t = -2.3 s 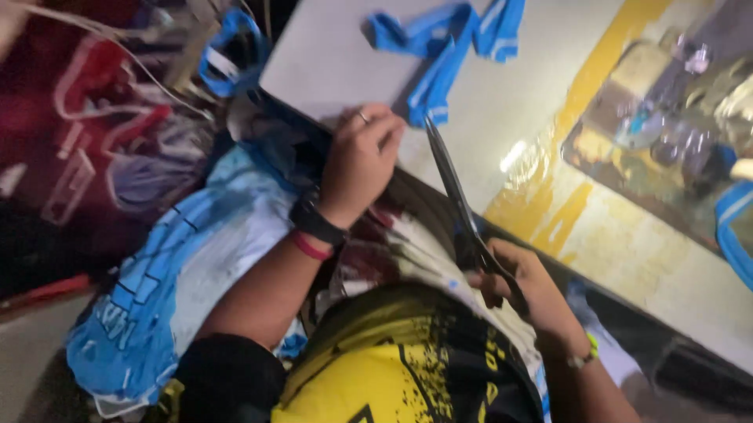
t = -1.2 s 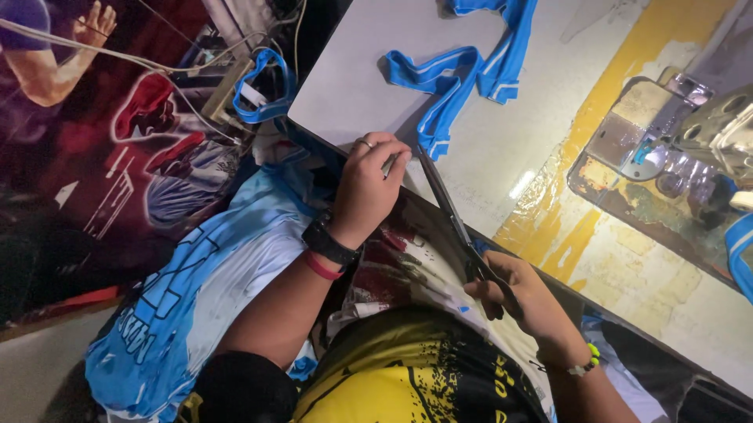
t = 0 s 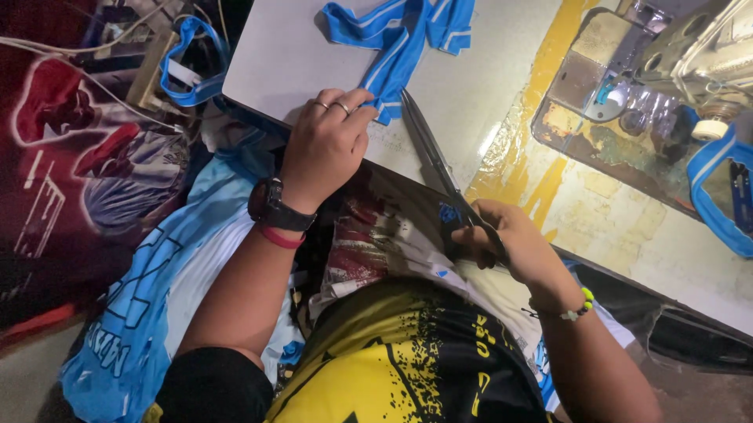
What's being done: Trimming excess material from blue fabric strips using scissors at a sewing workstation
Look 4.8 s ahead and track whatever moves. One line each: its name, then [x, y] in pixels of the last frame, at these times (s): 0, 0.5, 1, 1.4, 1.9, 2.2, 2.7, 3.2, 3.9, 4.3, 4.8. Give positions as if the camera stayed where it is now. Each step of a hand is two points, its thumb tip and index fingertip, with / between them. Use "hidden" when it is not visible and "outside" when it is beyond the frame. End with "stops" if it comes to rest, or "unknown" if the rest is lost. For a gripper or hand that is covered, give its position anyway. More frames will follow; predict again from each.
large black scissors: [453, 194] [452, 189] [483, 180] [456, 194] [416, 189] [409, 182] [409, 185] [468, 213] [442, 216] stops
blue fabric strip with white stripe: [398, 49] [394, 43] [366, 47] [357, 57] [363, 58] [358, 61] [359, 60] [378, 102] [393, 100] stops
left hand: [357, 120]/[373, 116] [358, 116]/[374, 111] [352, 70]/[351, 63] [338, 82]/[336, 83] [342, 92]/[342, 97] [339, 90]/[345, 92] [342, 90]/[346, 91] [372, 99]/[396, 86] [389, 115]/[416, 93] stops
right hand: [453, 237]/[468, 241] [456, 233]/[472, 235] [476, 235]/[494, 247] [450, 251]/[458, 252] [417, 247]/[426, 246] [410, 250]/[422, 249] [408, 248]/[425, 248] [465, 285]/[476, 285] [461, 294]/[465, 288] stops

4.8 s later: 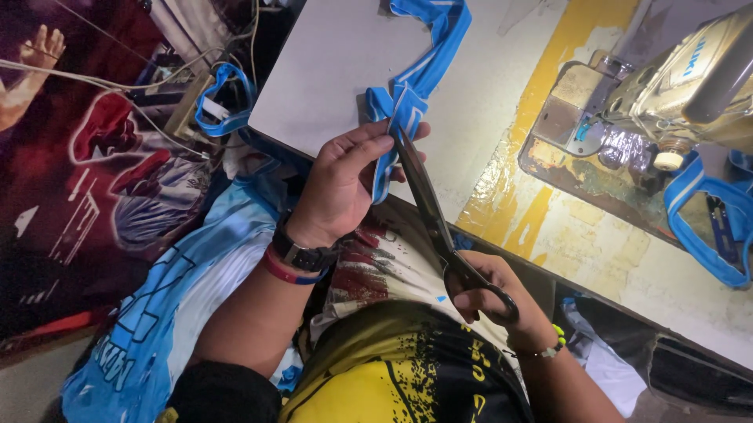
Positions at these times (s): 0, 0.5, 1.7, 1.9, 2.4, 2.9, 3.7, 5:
large black scissors: [437, 230] [439, 230] [609, 209] [609, 206] [606, 221] [604, 203] [506, 216] [465, 227]
blue fabric strip with white stripe: [395, 127] [398, 126] [449, 264] [448, 254] [449, 269] [446, 258] [411, 175] [452, 145]
left hand: [388, 139]/[410, 124] [390, 140]/[411, 125] [486, 275]/[489, 248] [487, 259]/[486, 242] [485, 271]/[484, 255] [477, 277]/[479, 251] [434, 167]/[403, 193] [457, 145]/[446, 165]
right hand: [456, 303]/[462, 299] [449, 295]/[464, 295] [504, 268]/[527, 257] [504, 267]/[525, 261] [498, 276]/[526, 267] [500, 266]/[531, 265] [465, 265]/[478, 264] [438, 278]/[455, 271]

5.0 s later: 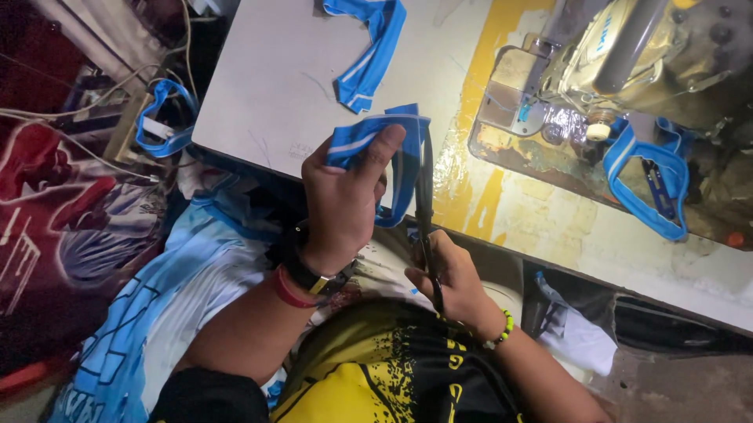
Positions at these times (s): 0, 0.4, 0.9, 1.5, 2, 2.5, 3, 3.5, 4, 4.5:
large black scissors: [425, 217] [425, 218] [427, 222] [427, 221] [518, 265] [527, 271] [535, 276] [451, 233] [416, 228] [425, 224]
blue fabric strip with white stripe: [382, 139] [385, 135] [381, 130] [385, 134] [414, 157] [636, 143] [606, 162] stops
blue fabric strip with white stripe: [379, 49] [379, 49] [379, 49] [379, 49] [379, 49] [379, 49] [379, 49] [356, 40] [345, 42] [332, 70]
left hand: [398, 138]/[392, 159] [398, 139]/[396, 155] [408, 135]/[396, 134] [411, 137]/[393, 143] [436, 161]/[432, 153] [594, 206]/[614, 162] [423, 281]/[449, 263] [331, 103]/[326, 98] [342, 119]/[325, 98] [324, 150]/[328, 157]
right hand: [405, 270]/[421, 261] [411, 261]/[427, 264] [411, 279]/[429, 270] [414, 271]/[431, 266] [470, 310]/[480, 305] [541, 313]/[533, 309] [505, 321]/[520, 326] [433, 318]/[440, 312] [412, 286]/[424, 306] [421, 271]/[446, 296]

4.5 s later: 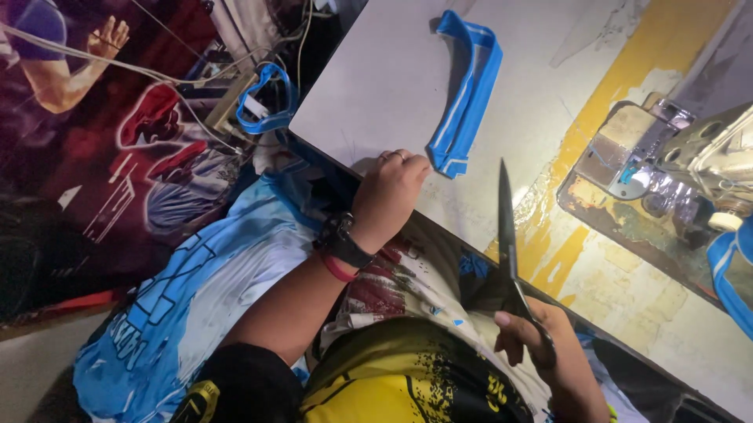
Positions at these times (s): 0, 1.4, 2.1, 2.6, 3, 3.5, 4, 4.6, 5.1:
large black scissors: [509, 268] [480, 250] [480, 249] [478, 248] [478, 253] [461, 256] [461, 251] [486, 249] [500, 251]
left hand: [421, 168]/[423, 175] [411, 169]/[415, 173] [413, 170]/[414, 172] [412, 169]/[414, 173] [414, 170]/[414, 166] [414, 169]/[415, 165] [414, 169]/[414, 167] [426, 213]/[422, 213] [435, 168]/[444, 167]
right hand: [495, 315]/[515, 348] [469, 297]/[489, 315] [472, 297]/[494, 320] [470, 298]/[490, 318] [470, 300]/[484, 317] [463, 306]/[477, 325] [461, 298]/[477, 320] [484, 303]/[506, 328] [488, 298]/[512, 320]

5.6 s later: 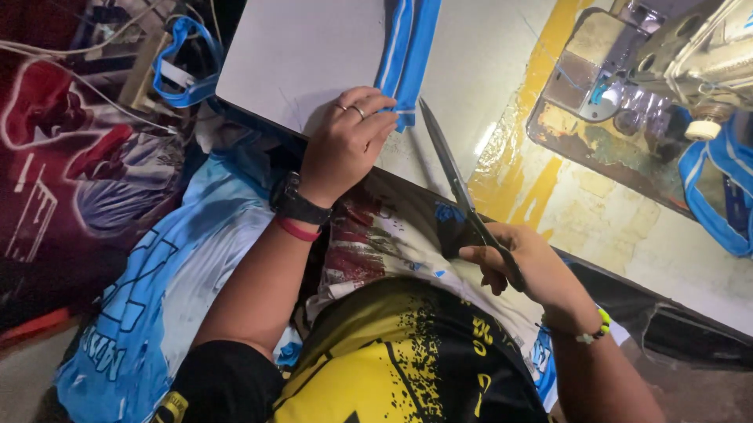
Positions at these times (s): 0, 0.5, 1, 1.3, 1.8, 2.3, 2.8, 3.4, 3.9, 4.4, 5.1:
large black scissors: [465, 202] [458, 197] [471, 187] [506, 185] [512, 198] [470, 215] [469, 198] [464, 195] [463, 191] [496, 198] [459, 226]
blue fabric strip with white stripe: [408, 53] [409, 53] [408, 31] [382, 34] [382, 85] [438, 94] [432, 93] [425, 93] [406, 99] [406, 100] [452, 100]
left hand: [397, 120]/[395, 118] [399, 120]/[398, 117] [394, 119]/[394, 119] [374, 67]/[380, 59] [399, 94]/[400, 102] [403, 85]/[418, 91] [395, 91]/[403, 85] [393, 91]/[399, 85] [396, 92]/[408, 89] [403, 95]/[416, 80] [421, 121]/[426, 59]
right hand: [459, 258]/[482, 275] [452, 250]/[476, 265] [465, 238]/[480, 258] [487, 240]/[510, 268] [492, 253]/[512, 279] [460, 262]/[497, 272] [461, 251]/[491, 261] [456, 245]/[486, 256] [454, 243]/[485, 257] [463, 242]/[480, 254] [466, 302]/[479, 304]

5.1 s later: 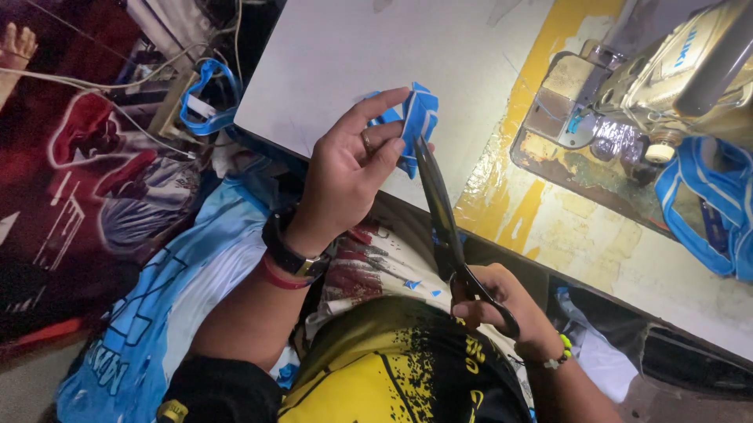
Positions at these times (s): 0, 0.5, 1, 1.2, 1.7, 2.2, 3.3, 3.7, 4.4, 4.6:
large black scissors: [446, 241] [446, 241] [447, 237] [448, 237] [447, 236] [487, 247] [605, 221] [601, 214] stops
blue fabric strip with white stripe: [412, 118] [415, 118] [418, 118] [418, 118] [417, 117] [407, 135] [473, 243] [468, 233] [464, 241] [464, 246]
left hand: [404, 142]/[407, 92] [400, 139]/[408, 97] [404, 141]/[411, 100] [403, 141]/[410, 99] [403, 139]/[410, 99] [392, 138]/[399, 109] [471, 284]/[472, 237] [473, 248]/[470, 221] [457, 274]/[443, 250] [442, 252]/[433, 249]
right hand: [452, 311]/[466, 316] [452, 310]/[465, 313] [453, 306]/[469, 311] [454, 306]/[468, 311] [455, 304]/[465, 307] [462, 286]/[479, 306] [502, 262]/[530, 266] [495, 253]/[523, 264] [498, 255]/[531, 265] [500, 254]/[532, 272]

